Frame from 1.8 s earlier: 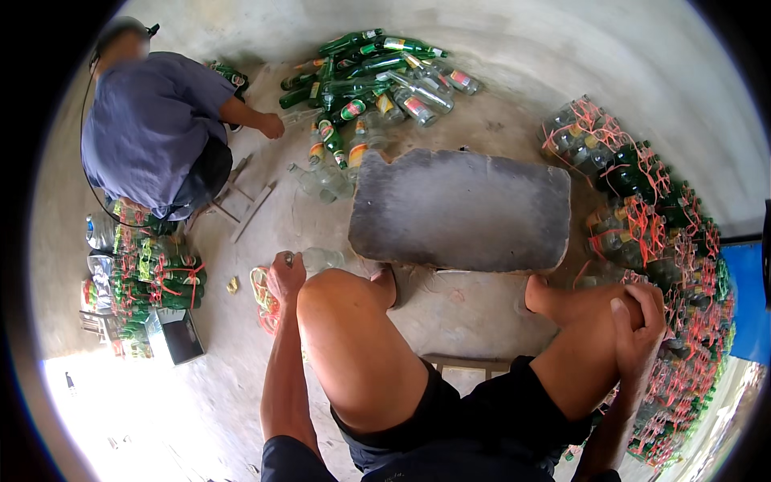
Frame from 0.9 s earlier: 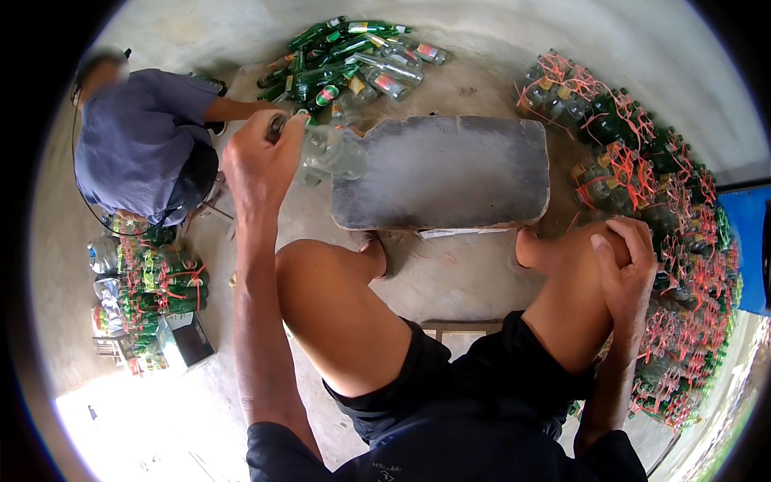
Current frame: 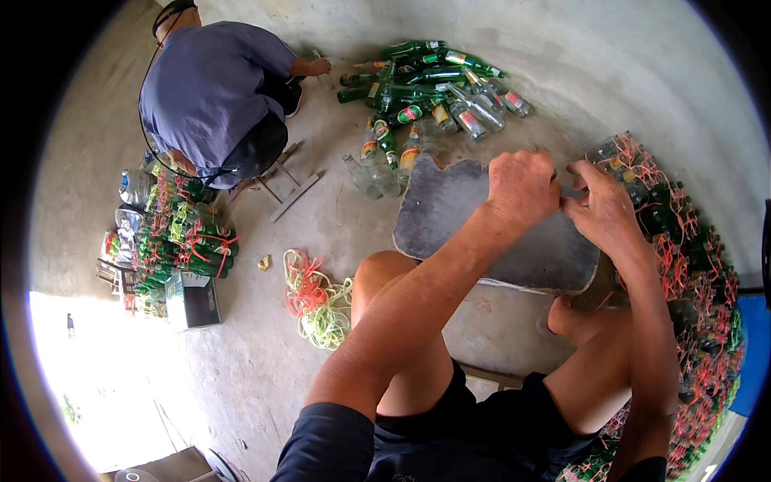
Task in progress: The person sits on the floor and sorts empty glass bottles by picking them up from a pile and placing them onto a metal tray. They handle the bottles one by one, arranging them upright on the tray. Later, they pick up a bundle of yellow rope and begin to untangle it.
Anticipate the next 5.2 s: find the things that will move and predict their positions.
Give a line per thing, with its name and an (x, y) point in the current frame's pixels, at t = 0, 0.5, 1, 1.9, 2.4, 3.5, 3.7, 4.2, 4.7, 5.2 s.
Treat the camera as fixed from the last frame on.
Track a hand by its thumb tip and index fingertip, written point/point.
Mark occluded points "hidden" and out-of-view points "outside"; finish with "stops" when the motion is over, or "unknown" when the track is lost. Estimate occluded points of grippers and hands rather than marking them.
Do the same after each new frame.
clear unlabeled glass bottle: hidden hidden (540, 208) (562, 192) (562, 186) (563, 184) (561, 185) (557, 185) (556, 186) (560, 180)
left hand: (552, 182)/(536, 178) (555, 187)/(546, 180) (552, 175)/(542, 163) (506, 112)/(501, 109) (533, 157)/(527, 153) (514, 136)/(504, 129) (515, 132)/(502, 130) (514, 138)/(506, 130) (487, 146)/(483, 137) (391, 145)/(391, 148)
right hand: (568, 202)/(573, 173) (555, 187)/(552, 175) (550, 185)/(557, 179) (569, 175)/(584, 172) (573, 170)/(587, 169) (568, 163)/(583, 165) (567, 163)/(582, 165) (564, 161)/(579, 162) (565, 172)/(578, 158) (598, 193)/(610, 160)

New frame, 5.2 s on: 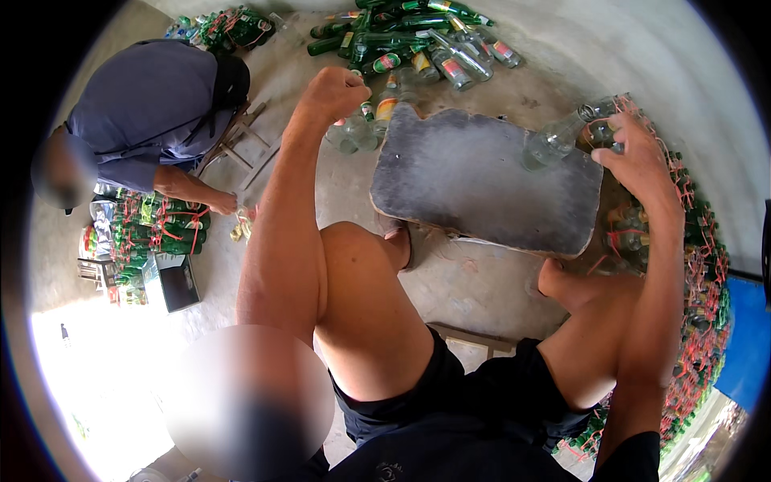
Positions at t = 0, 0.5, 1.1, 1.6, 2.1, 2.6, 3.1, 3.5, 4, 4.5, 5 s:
clear unlabeled glass bottle: (363, 133) (363, 133) (360, 127) (353, 146) (355, 168) (526, 189) (548, 207) (554, 197) (552, 185) (552, 181) (552, 177)
left hand: (361, 93)/(362, 98) (322, 119)/(323, 98) (347, 121)/(344, 107) (339, 147)/(331, 141) (315, 150)/(304, 142) (501, 146)/(485, 131) (554, 177)/(542, 164) (531, 116)/(527, 105) (516, 90)/(506, 95) (518, 90)/(507, 92) (513, 98)/(507, 100)
right hand: (603, 153)/(616, 119) (619, 181)/(626, 149) (625, 188)/(628, 159) (616, 189)/(621, 164) (606, 186)/(614, 168) (552, 193)/(556, 162) (542, 187)/(548, 175) (563, 186)/(571, 165) (566, 175)/(573, 161) (567, 172)/(578, 159) (572, 166)/(580, 146)

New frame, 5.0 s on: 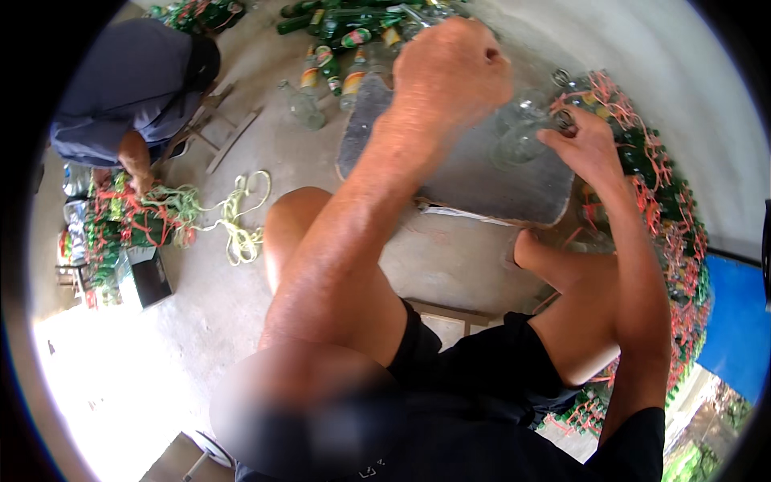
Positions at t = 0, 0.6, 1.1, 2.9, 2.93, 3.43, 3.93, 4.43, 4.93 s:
clear unlabeled glass bottle: (526, 141) (540, 136) (554, 119) (533, 134) stops
clear unlabeled glass bottle: (302, 105) (302, 105) (302, 105) (288, 124) (287, 126) (363, 142) (491, 182) (508, 177) (523, 177)
left hand: (486, 56)/(480, 59) (503, 99)/(498, 100) (485, 89)/(477, 95) (269, 111)/(259, 108) (267, 112)/(257, 108) (340, 110)/(334, 97) (507, 169)/(494, 155) (524, 179)/(521, 168) (531, 188)/(523, 175)
right hand: (547, 131)/(555, 112) (548, 134)/(554, 114) (573, 154)/(579, 131) (563, 198)/(569, 194) (564, 197)/(569, 193) (570, 195)/(578, 194) (514, 191)/(518, 155) (520, 188)/(522, 179) (525, 191)/(528, 181)

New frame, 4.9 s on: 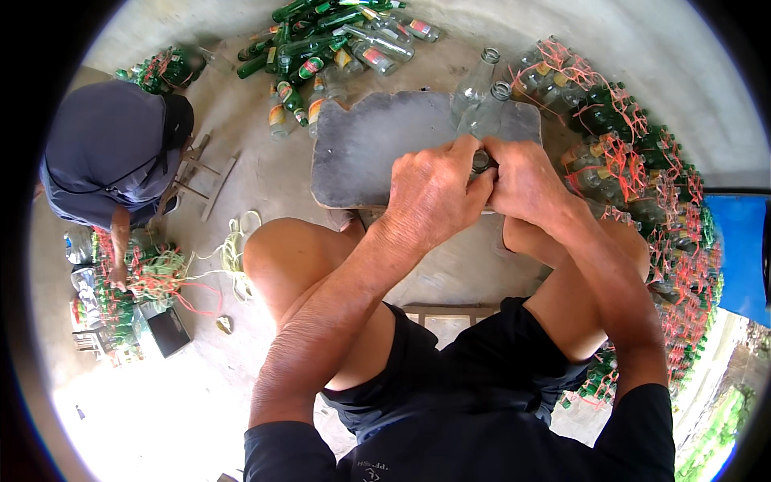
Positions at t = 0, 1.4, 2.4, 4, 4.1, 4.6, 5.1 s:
clear unlabeled glass bottle: (479, 163) (482, 163) (487, 160) (494, 158) stops
left hand: (482, 171)/(470, 161) (401, 90)/(402, 87) (238, 197)/(252, 191) (333, 268)/(323, 252) (340, 268)/(329, 251) (335, 269)/(324, 254) (339, 272)/(330, 262)
right hand: (482, 176)/(483, 165) (501, 156)/(505, 138) (509, 164)/(515, 134) (618, 205)/(621, 189) (616, 205)/(619, 190) (614, 207)/(615, 193) (615, 215)/(617, 201)

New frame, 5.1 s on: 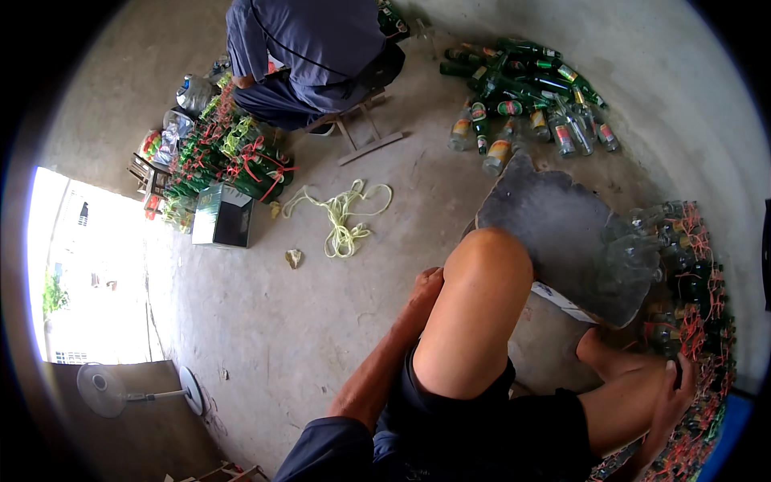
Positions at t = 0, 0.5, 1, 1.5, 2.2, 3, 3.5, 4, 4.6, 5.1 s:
clear bottle with yellow labels: (500, 148) (500, 148) (500, 148) (502, 147) (488, 168) (467, 203) (438, 205) (472, 143) (613, 187) (616, 195)
left hand: (457, 292)/(454, 279) (446, 276)/(445, 273) (470, 176)/(465, 178) (493, 169)/(478, 158) (480, 195)/(465, 184) (470, 218)/(450, 208) (439, 217)/(423, 211) (475, 168)/(457, 141) (599, 213)/(604, 176) (603, 221)/(609, 184)
right hand: (676, 365)/(681, 356) (675, 362)/(678, 356) (678, 365)/(677, 366) (681, 360)/(680, 365) (681, 353)/(680, 358) (682, 348)/(680, 360) (680, 363)/(679, 363) (678, 363)/(678, 360) (679, 372)/(679, 367) (680, 378)/(678, 373)

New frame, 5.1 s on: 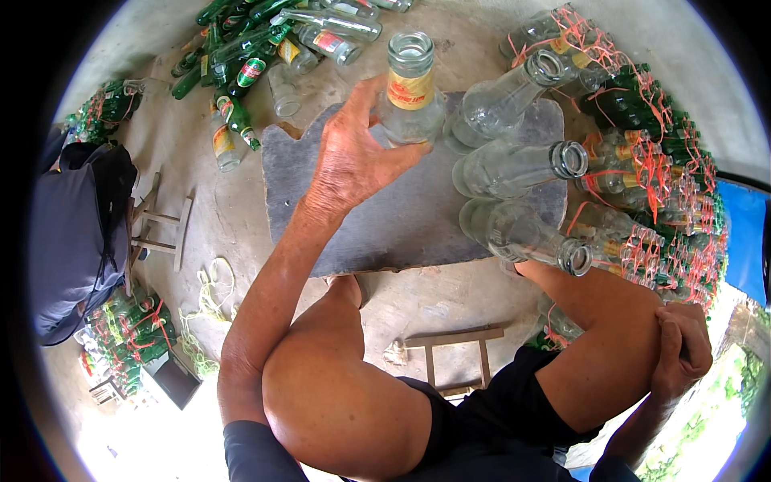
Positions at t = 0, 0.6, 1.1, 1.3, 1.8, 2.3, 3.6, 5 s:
clear bottle with yellow labels: (410, 102) (424, 109) (434, 107) stops
clear bottle with yellow labels: (223, 140) (223, 140) (223, 140) (223, 140) (223, 140) (223, 140) (235, 182) (233, 248)
left hand: (423, 146)/(397, 80) (431, 151)/(410, 89) (440, 153)/(417, 88) (435, 161)/(414, 91) (270, 156)/(268, 150) (244, 173)/(232, 157) (272, 219)/(255, 198) (253, 252)/(233, 250)
right hand: (671, 323)/(667, 317) (673, 320)/(667, 317) (674, 312)/(669, 312) (674, 309)/(670, 309) (672, 304)/(671, 308) (668, 292)/(669, 292) (668, 289)/(668, 293) (665, 309)/(664, 307)

